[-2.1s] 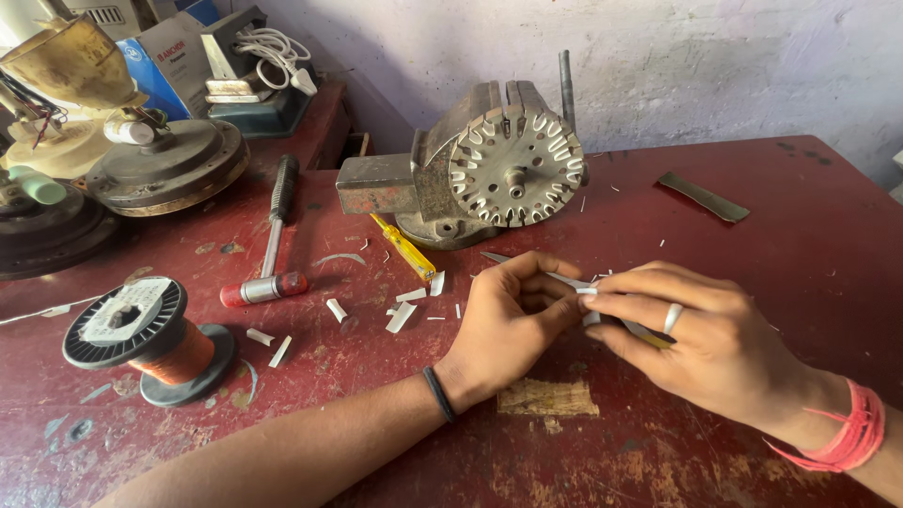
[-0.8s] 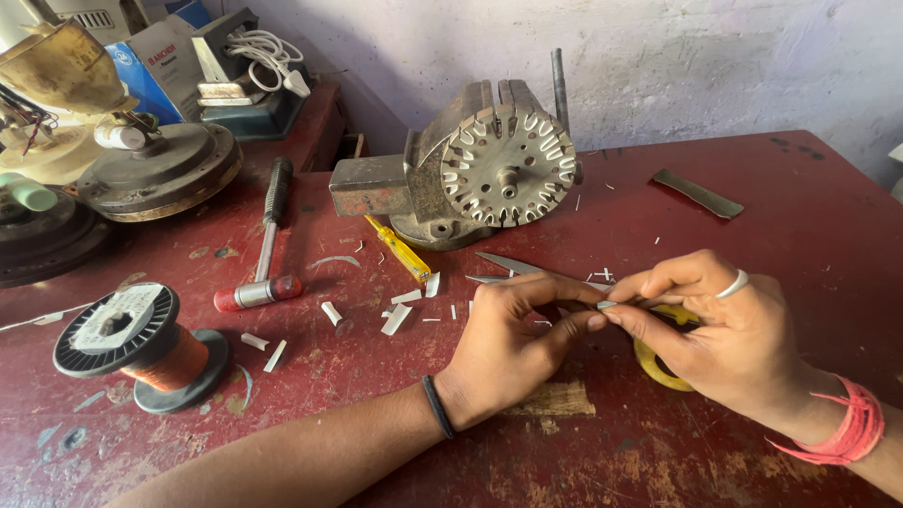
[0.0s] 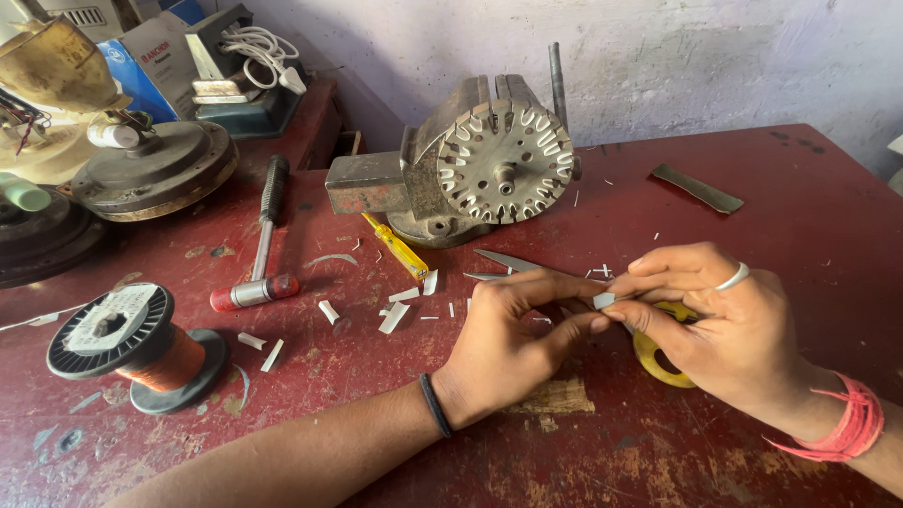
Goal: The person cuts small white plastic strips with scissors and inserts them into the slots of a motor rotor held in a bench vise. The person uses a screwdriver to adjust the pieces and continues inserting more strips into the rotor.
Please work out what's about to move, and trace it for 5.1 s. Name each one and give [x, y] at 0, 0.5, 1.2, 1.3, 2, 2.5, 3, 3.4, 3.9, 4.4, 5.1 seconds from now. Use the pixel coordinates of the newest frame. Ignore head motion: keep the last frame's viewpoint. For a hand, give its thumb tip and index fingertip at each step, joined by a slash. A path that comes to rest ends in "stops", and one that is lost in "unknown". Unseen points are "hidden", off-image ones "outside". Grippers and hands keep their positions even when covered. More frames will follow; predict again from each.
small folded white plastic strip: [604, 301] [617, 307] [642, 332] [648, 332] [505, 203] [430, 141] [419, 139] [414, 137] [419, 137] [443, 130] hidden
left hand: [601, 324]/[601, 297] [607, 322]/[615, 296] [631, 342]/[639, 318] [636, 346]/[648, 324] [527, 308]/[535, 273] [494, 315]/[500, 293] [496, 321]/[497, 300] [494, 323]/[494, 302] [498, 327]/[506, 294] [505, 327]/[518, 284] [489, 316]/[501, 304]
right hand: [624, 307]/[638, 262] [641, 323]/[656, 269] [661, 344]/[694, 299] [667, 348]/[700, 295] [523, 212]/[568, 185] [439, 140]/[482, 131] [429, 130]/[466, 121] [423, 129]/[456, 133] [423, 123]/[449, 124] [436, 156]/[457, 106] [492, 112]/[496, 116]

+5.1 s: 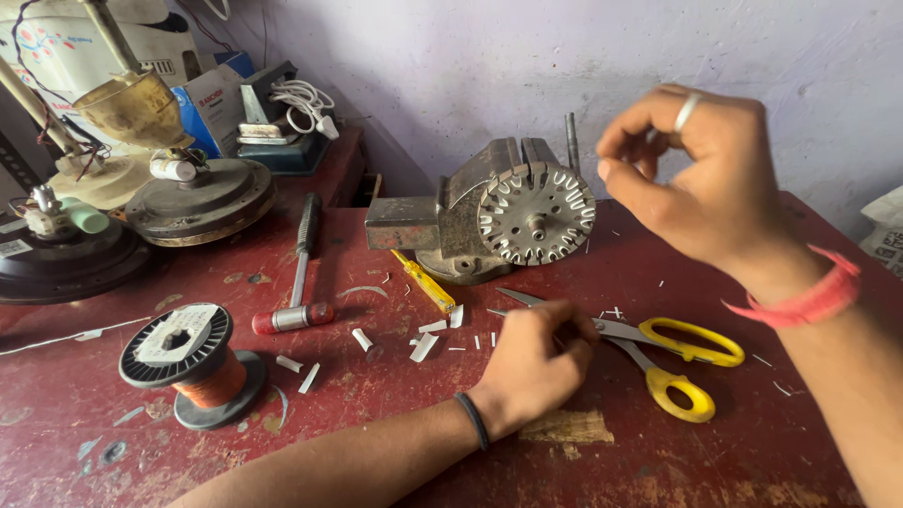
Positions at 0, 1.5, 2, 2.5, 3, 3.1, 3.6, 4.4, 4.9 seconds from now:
yellow-handled scissors: [610, 329] [728, 301] [675, 294] [634, 332] [639, 340] [642, 342] [645, 341] [648, 336] [703, 260]
small folded white plastic strip: hidden hidden [582, 288] [600, 294] [607, 299] [607, 302] hidden hidden [571, 286]
left hand: [574, 345]/[585, 334] [560, 283]/[557, 279] [584, 294]/[583, 292] [598, 302]/[598, 298] [601, 311]/[602, 310] [600, 310]/[604, 309] [598, 313]/[603, 316] [597, 317]/[603, 317] [571, 283]/[580, 278]
right hand: [608, 160]/[614, 164] [843, 398]/[747, 287] [700, 396]/[688, 293] [653, 392]/[656, 304] [659, 400]/[659, 318] [663, 403]/[661, 320] [672, 397]/[666, 320] [681, 387]/[671, 318] [711, 329]/[734, 275]

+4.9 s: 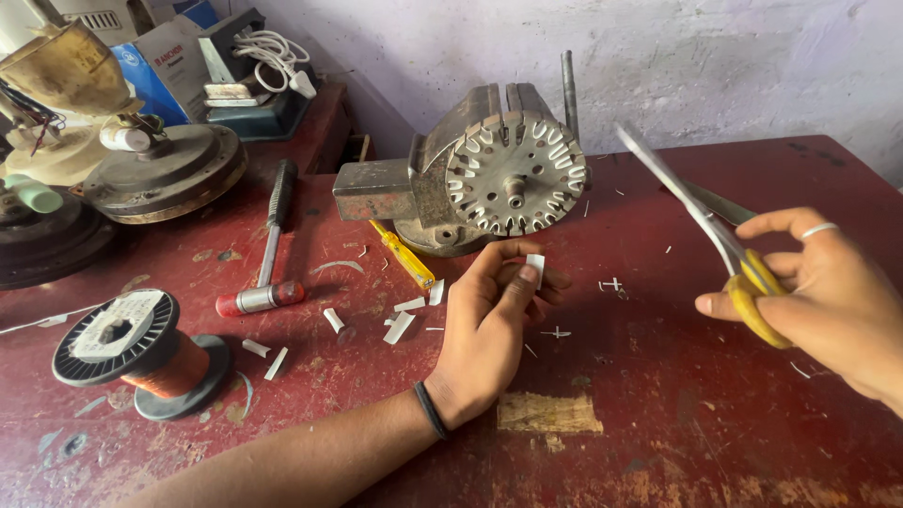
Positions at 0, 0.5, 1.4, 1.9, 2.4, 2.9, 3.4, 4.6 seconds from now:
yellow-handled scissors: [710, 223] [713, 274] [648, 307] stops
small folded white plastic strip: [535, 268] [542, 269] [557, 293] [591, 334] [616, 324] [622, 331] [626, 335] [608, 323]
left hand: [533, 265]/[546, 257] [545, 274]/[547, 274] [554, 309]/[558, 279] [577, 328]/[587, 302] [611, 344]/[614, 317] [617, 350]/[621, 325] [610, 347]/[614, 332] [594, 334]/[592, 265]
right hand: [712, 310]/[744, 243] [753, 360]/[768, 299] [641, 344]/[638, 290] [600, 355]/[593, 318] [628, 346]/[634, 326] [638, 346]/[639, 329] [642, 349]/[640, 341] [624, 338]/[638, 299]

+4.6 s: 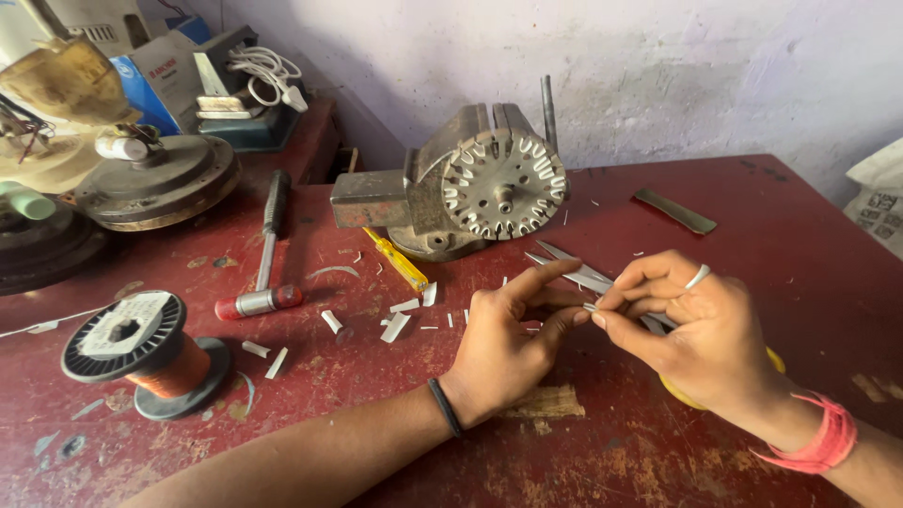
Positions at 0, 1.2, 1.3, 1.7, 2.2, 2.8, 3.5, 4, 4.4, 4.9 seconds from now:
small folded white plastic strip: [591, 308] [494, 147] [492, 142] hidden hidden hidden hidden hidden hidden hidden
left hand: [580, 316]/[577, 258] [553, 302]/[537, 254] [552, 300]/[537, 254] [550, 305]/[537, 252] [548, 309]/[535, 253] [543, 309]/[531, 273] [539, 309]/[527, 276] [547, 314]/[534, 259] [548, 311]/[536, 257] [552, 302]/[541, 257]
right hand: [605, 321]/[615, 287] [504, 143]/[549, 144] [500, 137]/[547, 138] [489, 126]/[530, 110] [490, 119]/[531, 110] [488, 133]/[535, 149] [482, 147]/[525, 169] [485, 156]/[531, 120] [510, 179]/[511, 95] [506, 171]/[501, 141]

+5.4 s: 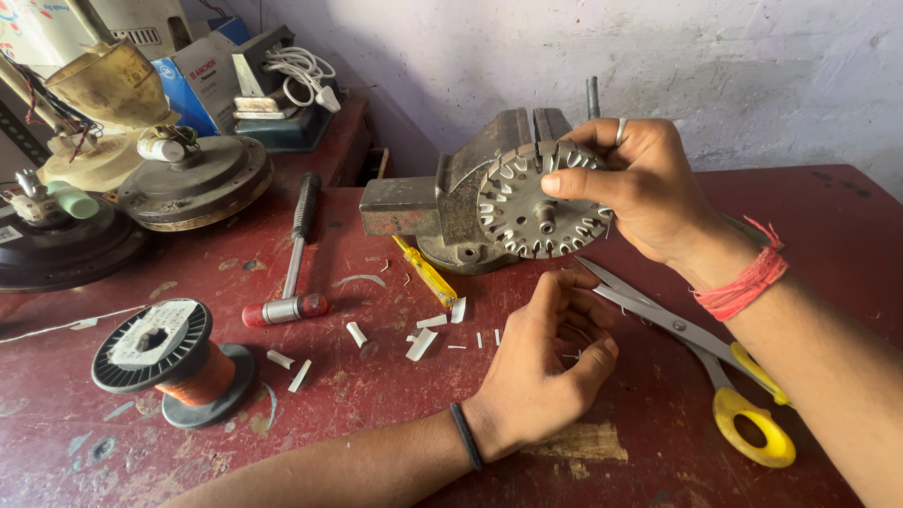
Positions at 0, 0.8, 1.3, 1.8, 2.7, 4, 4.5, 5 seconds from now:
right hand: [552, 182]/[551, 164] [563, 184]/[554, 154] [564, 191]/[557, 159] [562, 176]/[558, 163] [550, 189]/[549, 169] [556, 178]/[555, 155] [564, 170]/[563, 153] [576, 180]/[561, 150]

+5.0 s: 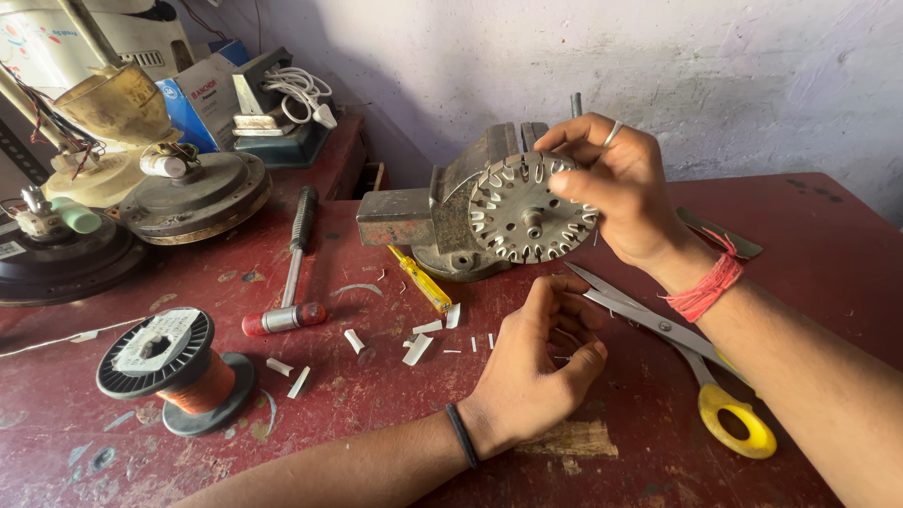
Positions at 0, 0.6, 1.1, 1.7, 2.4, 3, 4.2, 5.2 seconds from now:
narrow white plastic strip: [299, 382] [299, 382] [299, 382] [299, 382] [299, 382] [299, 400] [603, 353] [614, 359]
left hand: [601, 348]/[586, 296] [602, 352]/[600, 345] [482, 323]/[496, 326] [348, 367]/[351, 319] [315, 401]/[317, 367] [305, 394]/[317, 379] [607, 374]/[608, 349] [613, 374]/[610, 365]
right hand: [557, 183]/[543, 156] [667, 307]/[671, 310] [697, 316]/[694, 309] [667, 340]/[658, 327] [665, 351]/[656, 335] [668, 354]/[658, 340] [626, 374]/[606, 365] [633, 366]/[618, 353]

